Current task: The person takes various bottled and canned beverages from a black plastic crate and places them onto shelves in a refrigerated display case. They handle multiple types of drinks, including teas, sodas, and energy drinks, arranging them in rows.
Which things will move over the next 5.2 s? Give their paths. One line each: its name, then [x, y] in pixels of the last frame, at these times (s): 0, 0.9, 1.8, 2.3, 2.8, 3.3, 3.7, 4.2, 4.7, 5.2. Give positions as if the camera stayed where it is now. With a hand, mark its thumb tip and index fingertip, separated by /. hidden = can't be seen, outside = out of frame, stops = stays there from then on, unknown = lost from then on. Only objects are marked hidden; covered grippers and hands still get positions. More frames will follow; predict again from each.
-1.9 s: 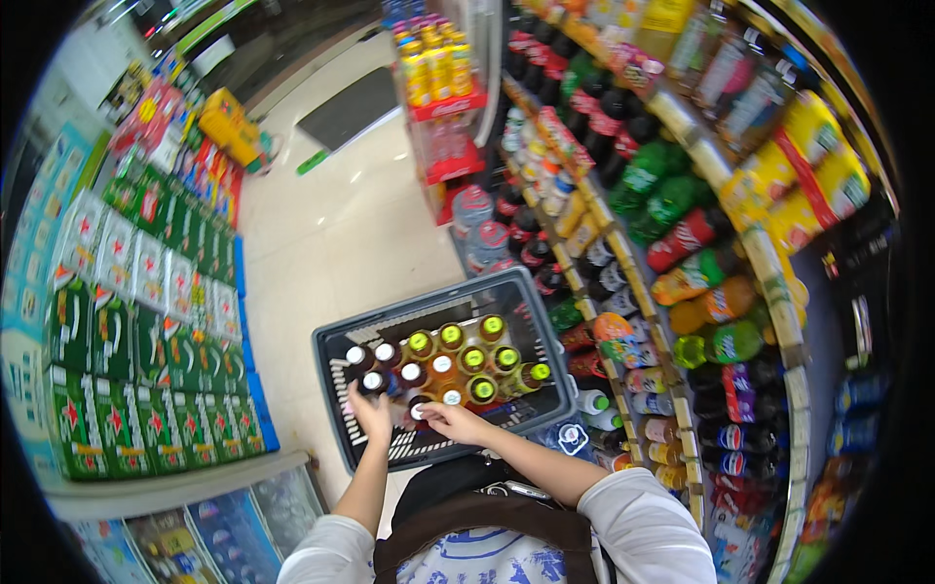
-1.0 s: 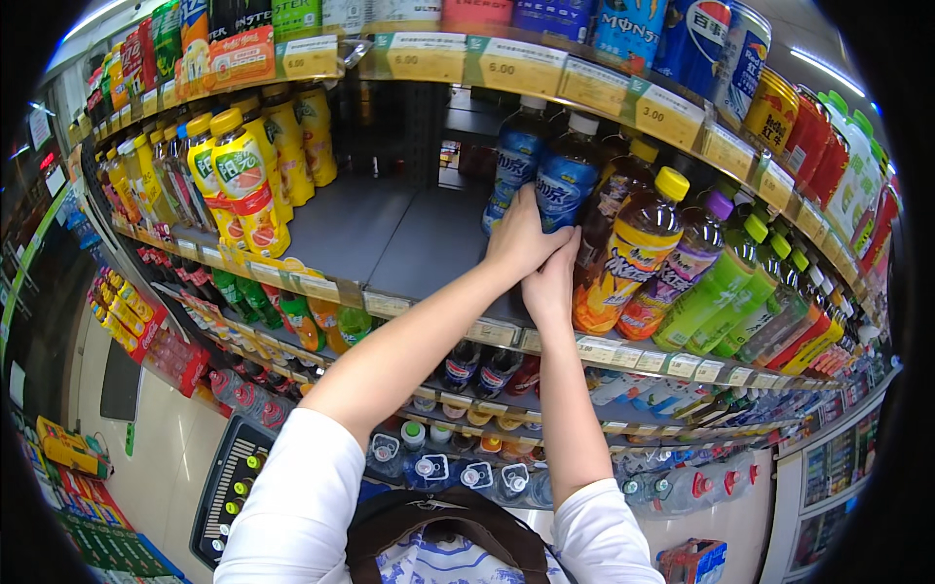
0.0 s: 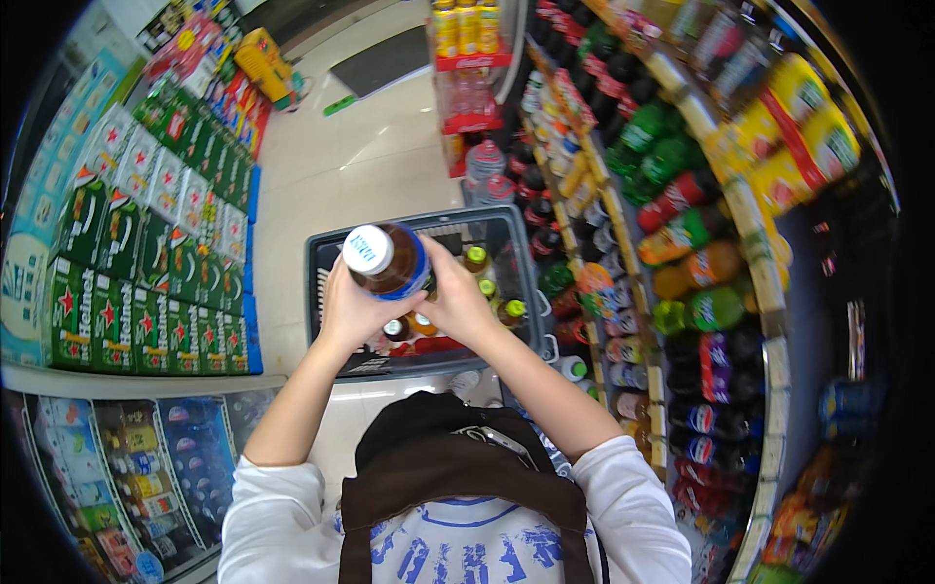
blue-label tea bottle with white cap: [392, 266] [304, 288] [323, 317] [322, 311] [341, 314] [348, 312] [368, 303] [369, 299] [355, 318] [351, 328]
pink-capped drink bottle: hidden hidden [371, 339] [375, 333] [383, 348] [385, 345] [388, 345] [393, 345] [428, 342] [428, 343]
left hand: [417, 296]/[382, 246] [330, 321]/[295, 295] [341, 348]/[303, 321] [343, 343]/[302, 316] [362, 336]/[325, 320] [367, 334]/[336, 317] [373, 330]/[360, 304] [388, 318]/[382, 297] [369, 333]/[362, 323] [367, 352]/[336, 325]
right hand: [410, 297]/[415, 235] [324, 326]/[330, 293] [367, 347]/[366, 339] [374, 354]/[369, 340] [388, 368]/[381, 362] [393, 368]/[386, 358] [373, 359]/[369, 353] [414, 370]/[408, 366] [448, 365]/[445, 363] [440, 359]/[449, 342]

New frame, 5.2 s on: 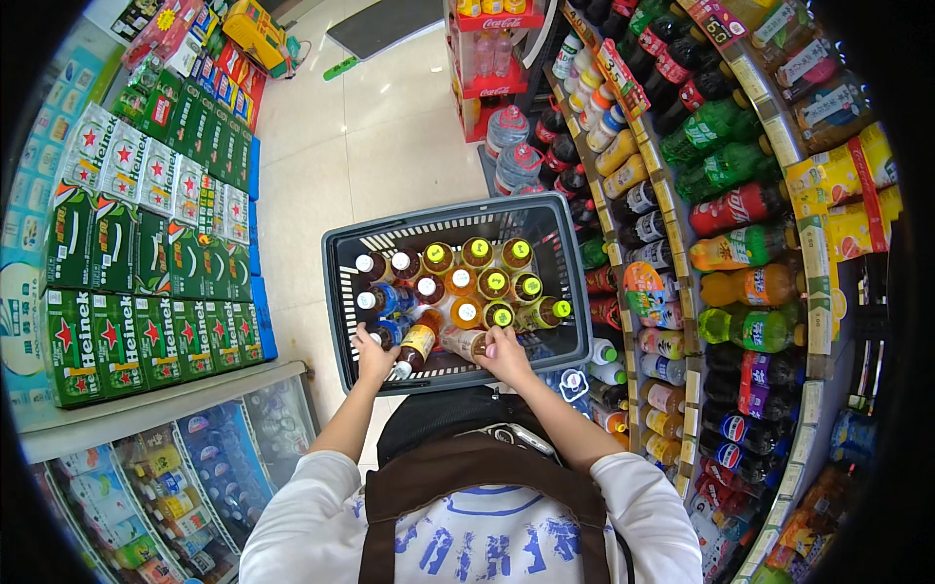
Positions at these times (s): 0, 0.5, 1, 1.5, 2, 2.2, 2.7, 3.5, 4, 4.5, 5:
blue-label tea bottle with white cap: hidden hidden hidden hidden hidden hidden hidden [834, 463] [439, 376] [420, 366] [424, 355]
pink-capped drink bottle: [466, 343] [484, 347] stops
dark tea bottle with yellow label and white cap: [416, 345] [419, 340] [428, 341] [440, 338] [431, 337] [435, 328] stops
left hand: [396, 350]/[361, 321] [417, 362]/[383, 319] [431, 360]/[425, 332] [451, 354]/[445, 341] [441, 347]/[418, 311] [438, 342]/[416, 307] [776, 389]/[813, 375] [808, 495]/[858, 413] [456, 385]/[421, 335] [435, 372]/[415, 338] [518, 395]/[532, 375]
right hand: [478, 359]/[488, 340] [490, 361]/[484, 355] [481, 357]/[480, 338] [484, 356]/[479, 332] [470, 361]/[481, 317] [489, 344]/[503, 312] [816, 453]/[833, 473] [797, 477]/[850, 462] [463, 377]/[445, 332] [437, 386]/[422, 348] [523, 402]/[527, 370]

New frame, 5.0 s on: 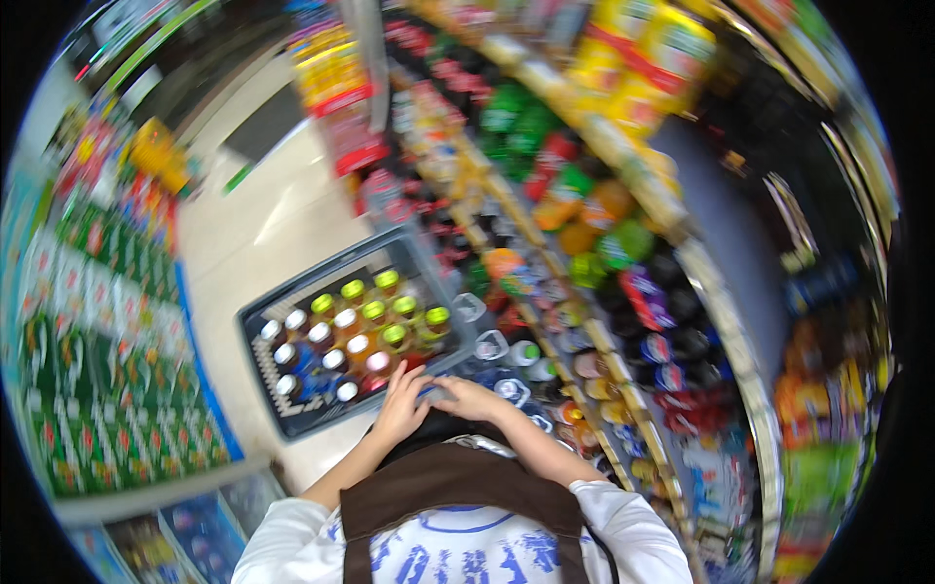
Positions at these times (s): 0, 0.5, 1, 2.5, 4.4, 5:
blue-label tea bottle with white cap: [821, 283] [821, 283] [824, 256] [308, 401] [372, 413] [372, 413]
green-capped iced tea bottle: [430, 323] [430, 323] [430, 323] [430, 323] [461, 342] [758, 204]
left hand: [427, 401]/[430, 379] [769, 302]/[792, 284] [812, 274]/[809, 231] [333, 416]/[304, 387] [460, 350]/[456, 330] [693, 242]/[734, 162]
right hand: [435, 407]/[431, 380] [788, 306]/[819, 299] [811, 260]/[810, 277] [335, 409]/[321, 381] [459, 375]/[481, 322] [683, 224]/[729, 182]

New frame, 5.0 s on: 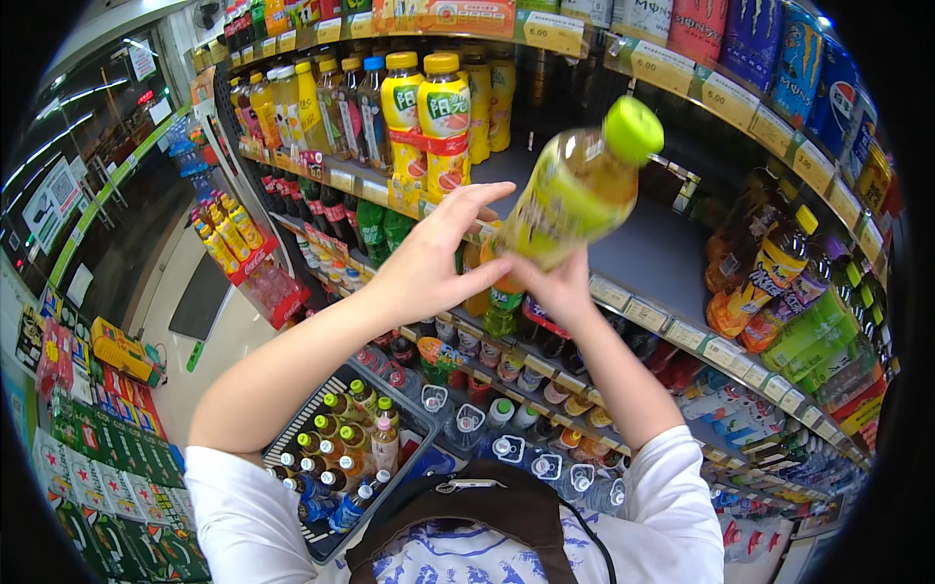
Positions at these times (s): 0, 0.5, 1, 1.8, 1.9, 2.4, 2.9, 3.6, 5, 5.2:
green-capped iced tea bottle: [567, 197] [552, 139] [536, 112] [511, 122] [511, 122] [511, 122] [511, 122] [511, 122] hidden hidden
green-capped iced tea bottle: hidden hidden hidden hidden hidden [362, 436] [375, 438] [365, 327] [528, 116] [545, 108]
left hand: [508, 273]/[510, 188] [550, 190]/[529, 160] [531, 158]/[516, 136] [465, 212]/[468, 175] [406, 248]/[404, 217] [367, 454]/[362, 428] [381, 453]/[368, 422] [360, 354]/[341, 281] [530, 157]/[507, 128] [535, 152]/[515, 120]
right hand: [502, 261]/[537, 196] [528, 180]/[554, 146] [527, 157]/[547, 146] [473, 225]/[485, 180] [431, 302]/[426, 273] [403, 453]/[393, 434] [413, 460]/[403, 447] [375, 393]/[382, 334] [515, 170]/[544, 141] [531, 160]/[568, 128]

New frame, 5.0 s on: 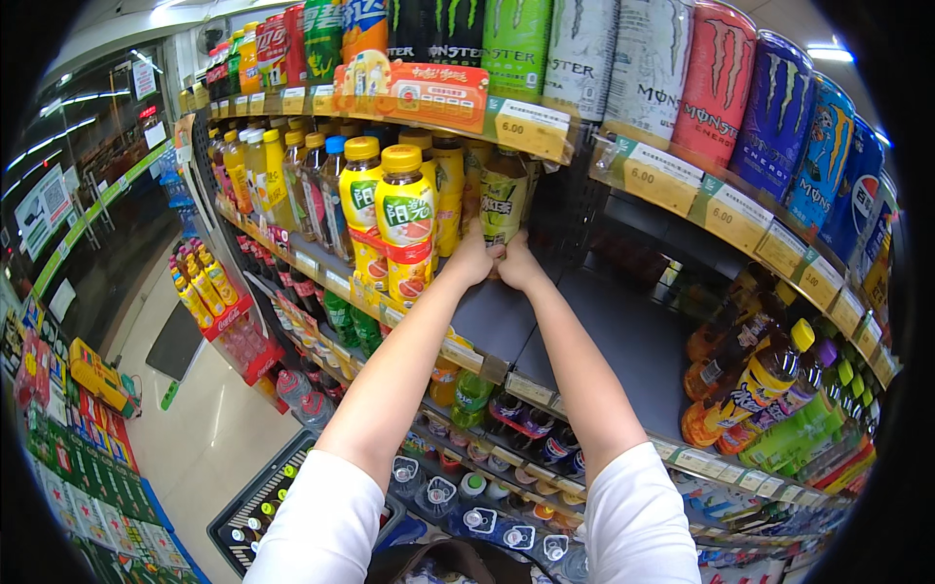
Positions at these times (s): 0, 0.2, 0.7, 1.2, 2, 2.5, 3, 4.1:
green-capped iced tea bottle: [348, 485] [348, 485] [348, 485] [358, 489] [333, 441] [469, 239] [487, 212] [483, 229]
green-capped iced tea bottle: [323, 466] [323, 466] [323, 466] [323, 466] hidden hidden hidden [343, 477]
left hand: [501, 248]/[479, 214] [505, 246]/[485, 209] [341, 510]/[334, 492] [371, 501]/[353, 491] [353, 465]/[324, 427] [478, 310]/[455, 260] [479, 268]/[462, 229] [355, 522]/[337, 512]
right hand: [484, 259]/[517, 225] [501, 252]/[543, 216] [380, 513]/[369, 489] [363, 501]/[365, 476] [357, 472]/[356, 419] [462, 309]/[496, 248] [468, 268]/[506, 238] [365, 516]/[354, 494]

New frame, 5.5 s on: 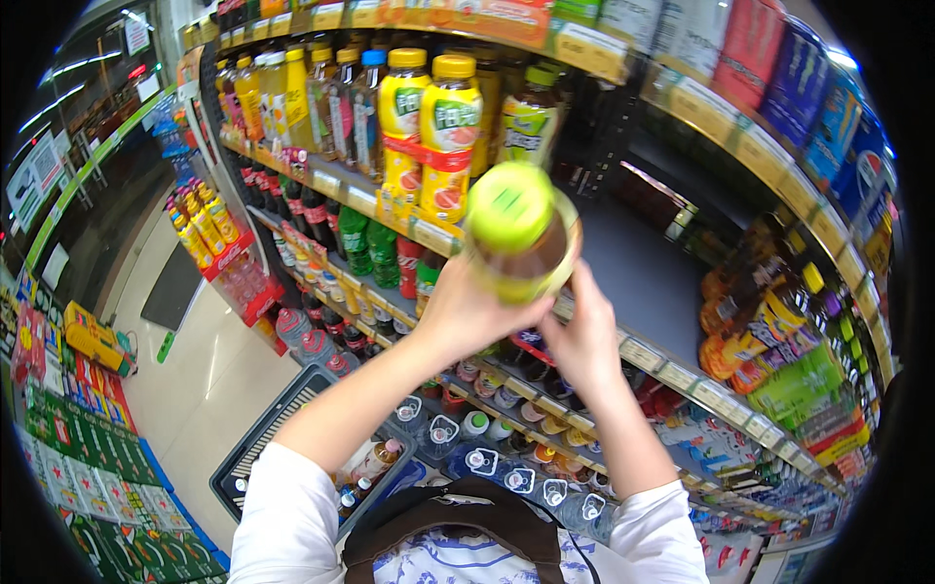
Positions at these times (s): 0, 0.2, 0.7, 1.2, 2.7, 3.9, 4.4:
green-capped iced tea bottle: [522, 248] [607, 196] [575, 136] [578, 135] hidden hidden hidden
green-capped iced tea bottle: hidden hidden hidden hidden [336, 428] [594, 196] [580, 157]
left hand: [543, 308]/[522, 225] [600, 251]/[571, 195] [578, 181]/[555, 160] [570, 174]/[554, 154] [348, 445]/[333, 434] [590, 243]/[567, 178] [565, 191]/[557, 164]
right hand: [538, 307]/[555, 248] [581, 262]/[598, 222] [570, 186]/[581, 182] [567, 173]/[581, 172] [340, 444]/[333, 413] [581, 251]/[604, 203] [562, 200]/[594, 175]

